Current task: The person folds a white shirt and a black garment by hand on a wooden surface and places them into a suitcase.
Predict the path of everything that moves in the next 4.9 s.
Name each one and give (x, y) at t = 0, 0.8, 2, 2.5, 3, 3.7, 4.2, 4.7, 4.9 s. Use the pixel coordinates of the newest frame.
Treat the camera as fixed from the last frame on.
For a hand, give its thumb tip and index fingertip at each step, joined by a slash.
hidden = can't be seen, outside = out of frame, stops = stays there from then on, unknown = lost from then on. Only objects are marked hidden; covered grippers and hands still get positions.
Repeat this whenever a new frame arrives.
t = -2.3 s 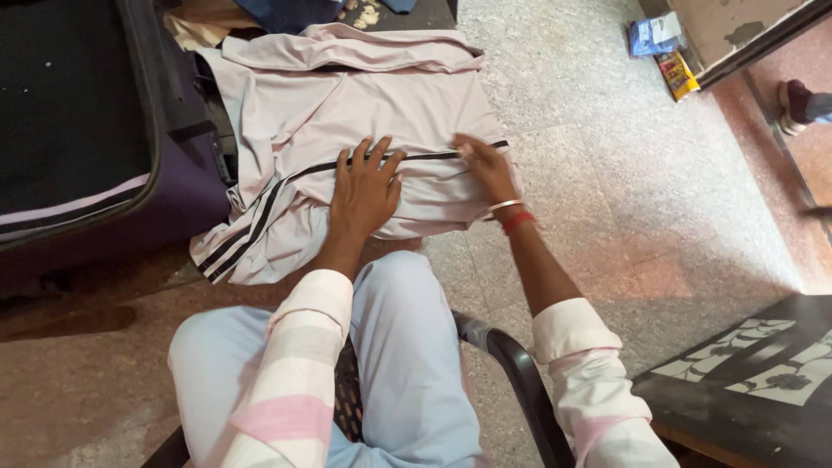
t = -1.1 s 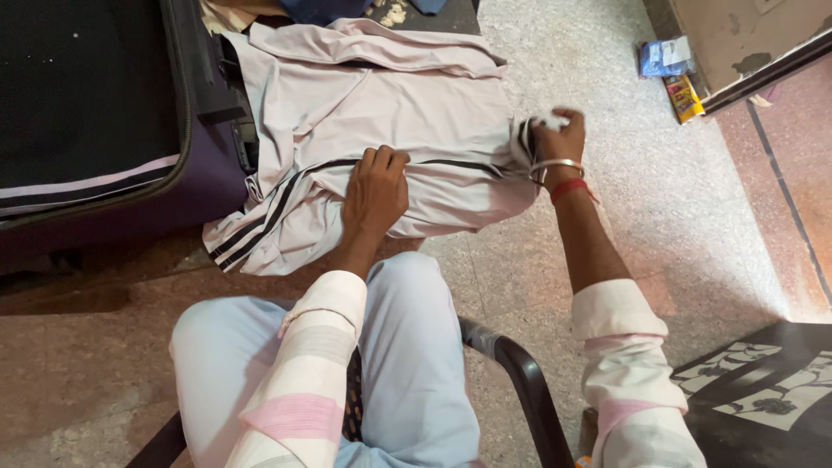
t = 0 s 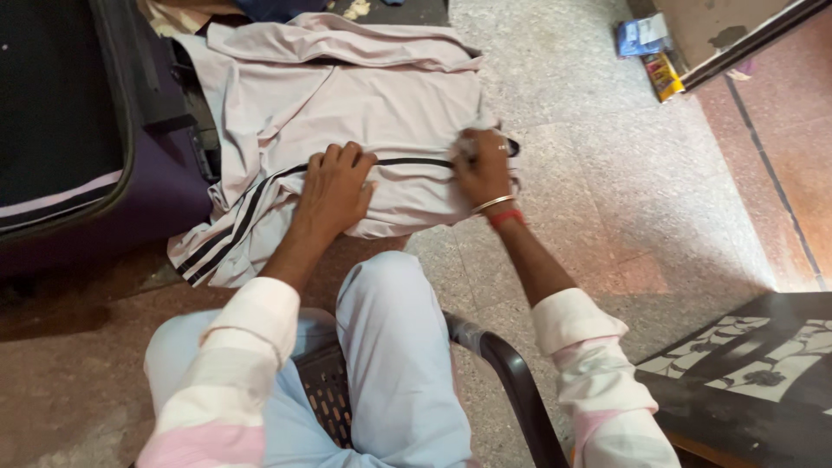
white shirt with black stripes: (345, 137) (344, 136) (351, 148) (352, 152) (359, 141) (355, 128) (368, 132) (367, 137) (364, 126)
left hand: (374, 185)/(374, 159) (317, 184)/(315, 174) (110, 279)/(115, 254) (260, 276)/(259, 242) (253, 255)/(212, 221) (320, 187)/(308, 149) (326, 78)/(308, 16) outside (338, 136)/(336, 125)
right hand: (458, 153)/(466, 135) (392, 190)/(392, 164) (421, 162)/(412, 155) (422, 259)/(412, 238) (417, 219)/(413, 206) (462, 140)/(459, 134) (447, 166)/(459, 141) (467, 155)/(472, 151) (511, 136)/(507, 137)

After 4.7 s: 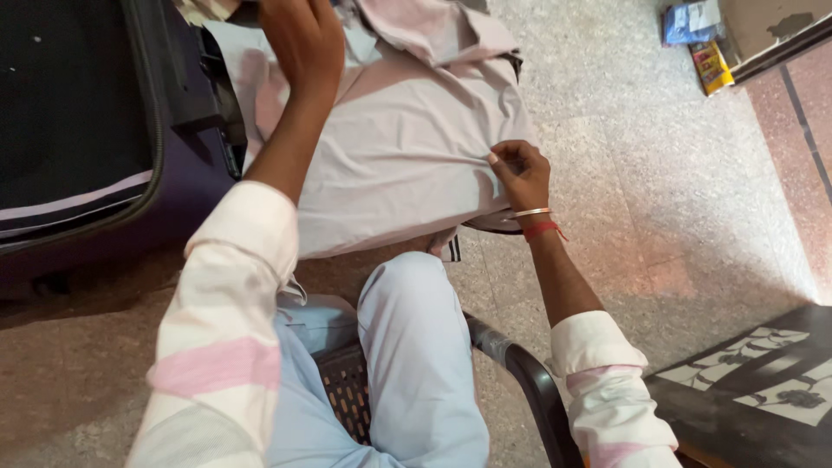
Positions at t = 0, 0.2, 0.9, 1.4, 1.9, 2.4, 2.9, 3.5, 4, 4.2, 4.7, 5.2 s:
white shirt with black stripes: (383, 137) (381, 125) (385, 130) (380, 144) (352, 152) (351, 151) (355, 147) (353, 144) (346, 144) (344, 144) (357, 144) (373, 127)
left hand: outside (352, 138)/(351, 126) (338, 176)/(332, 149) (336, 179)/(331, 152) (330, 177)/(322, 147) (327, 175)/(311, 145) (325, 176)/(304, 145) (327, 173)/(303, 141) (324, 227)/(290, 191) (318, 275)/(256, 246) (320, 223)/(323, 210) (319, 112)/(298, 99)
right hand: (491, 157)/(496, 152) (539, 137)/(535, 137) (564, 114)/(561, 125) (657, 147)/(650, 156) (363, 18)/(352, 3) (447, 197)/(452, 168) (475, 129)/(485, 137) (414, 195)/(425, 113) (406, 152)/(426, 135) (411, 151)/(427, 140) (401, 155)/(427, 152) (420, 153)/(434, 139)

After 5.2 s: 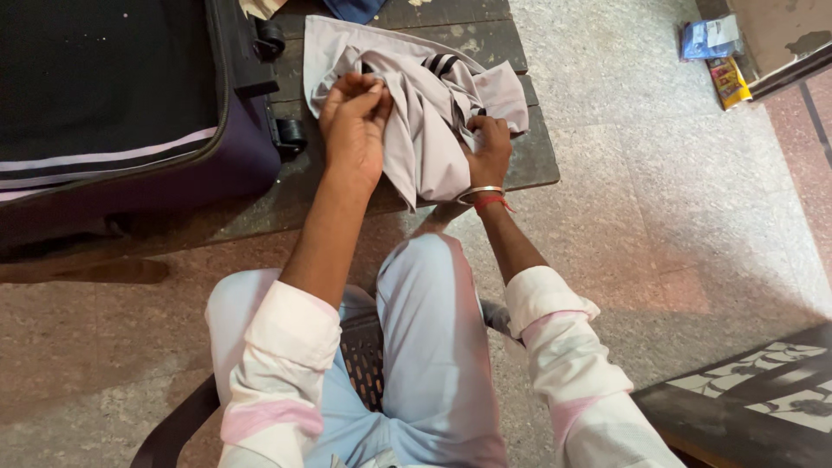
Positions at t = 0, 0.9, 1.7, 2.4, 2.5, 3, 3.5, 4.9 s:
white shirt with black stripes: (419, 110) (415, 132) (388, 144) (392, 143) (395, 139) (402, 132) (414, 140) (409, 140)
left hand: (375, 92)/(358, 80) (392, 169)/(379, 118) (373, 166)/(363, 130) (365, 167)/(356, 138) (372, 171)/(363, 147) (355, 66)/(349, 32) (357, 85)/(342, 40) (367, 163)/(366, 144)
right hand: (457, 140)/(471, 126) (493, 92)/(557, 67) (387, 185)/(361, 153) (430, 186)/(428, 143) (436, 185)/(428, 150) (457, 157)/(450, 120) (473, 151)/(466, 116) (456, 154)/(487, 107)

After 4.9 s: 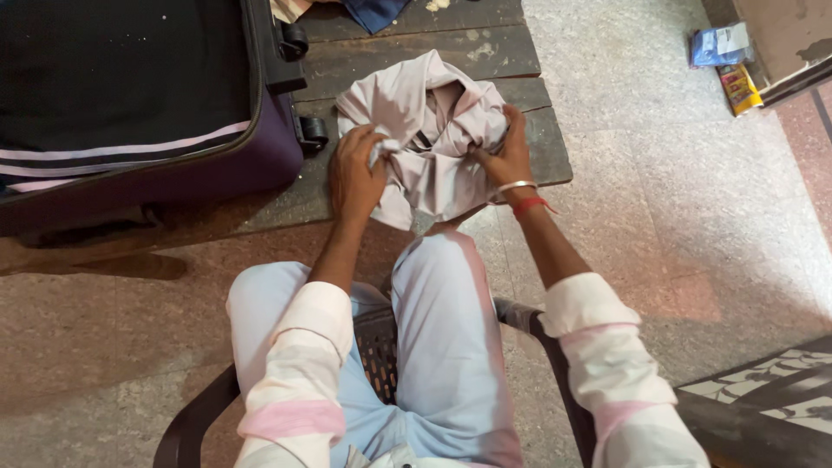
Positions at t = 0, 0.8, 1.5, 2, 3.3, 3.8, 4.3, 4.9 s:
white shirt with black stripes: (426, 137) (417, 127) (433, 132) (430, 126) (392, 150) (420, 113) (406, 144) (400, 176)
left hand: (385, 158)/(384, 139) (391, 159)/(379, 134) (404, 169)/(396, 141) (401, 240)/(404, 191) (366, 166)/(356, 131) (367, 168)/(355, 132) (371, 171)/(362, 134) (363, 174)/(359, 140)
right hand: (471, 151)/(502, 106) (491, 115)/(484, 110) (459, 190)/(486, 115) (464, 152)/(479, 108) (403, 188)/(425, 108) (478, 78)/(496, 47) (435, 182)/(453, 85) (396, 189)/(429, 117)

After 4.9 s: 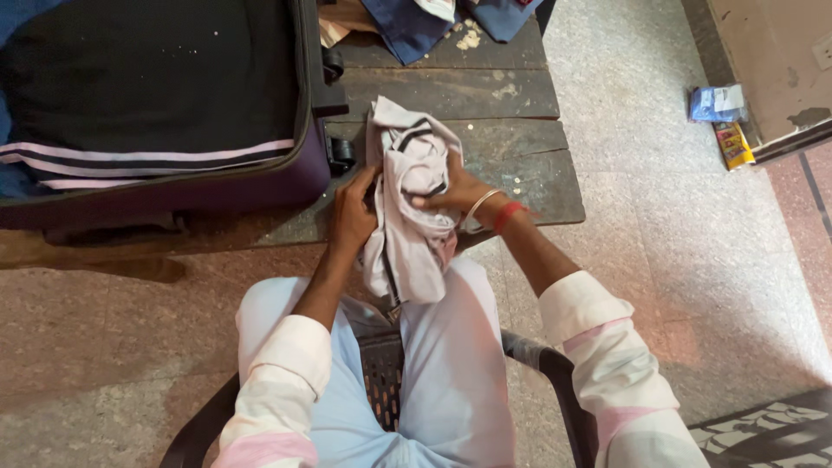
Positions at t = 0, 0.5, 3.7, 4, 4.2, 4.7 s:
white shirt with black stripes: (413, 195) (414, 194) outside stops
left hand: (381, 192)/(380, 159) (379, 184)/(377, 157) (396, 178)/(400, 182) (397, 168)/(401, 171) (399, 168)/(402, 172) (412, 163)/(412, 171)
right hand: (411, 208)/(445, 141) (427, 188)/(424, 168) unknown

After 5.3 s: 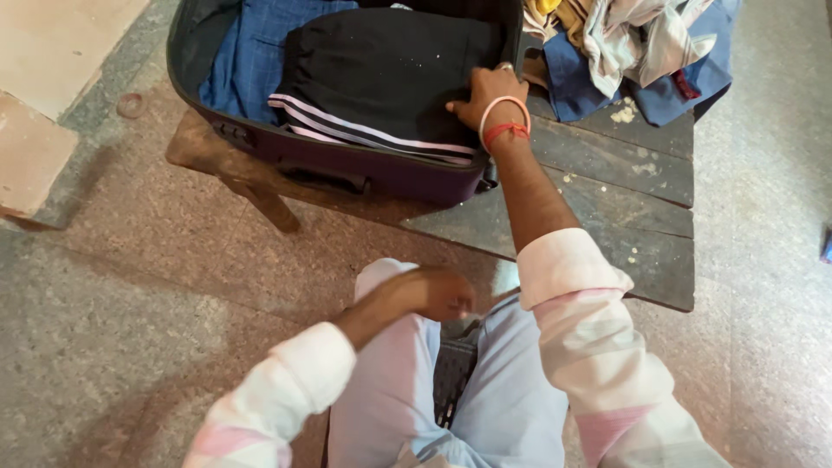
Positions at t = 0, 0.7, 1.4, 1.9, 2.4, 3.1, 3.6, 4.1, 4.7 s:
black garment with pale pink stripes: (387, 81) (393, 81) (369, 85) stops
left hand: (466, 315)/(471, 306) (430, 162)/(447, 112) (404, 92)/(423, 73) (407, 77)/(418, 65) (451, 154)/(444, 54) (429, 116)/(435, 71) (425, 85)/(426, 77) (454, 141)/(450, 70) (466, 128)/(444, 69)
right hand: (450, 108)/(476, 90) (456, 102)/(470, 91) (472, 57)/(482, 62) (470, 114)/(458, 78) (480, 85)/(470, 61) (475, 87)/(472, 66) (475, 78)/(473, 66) (474, 81)/(473, 65) (453, 80)/(456, 66)

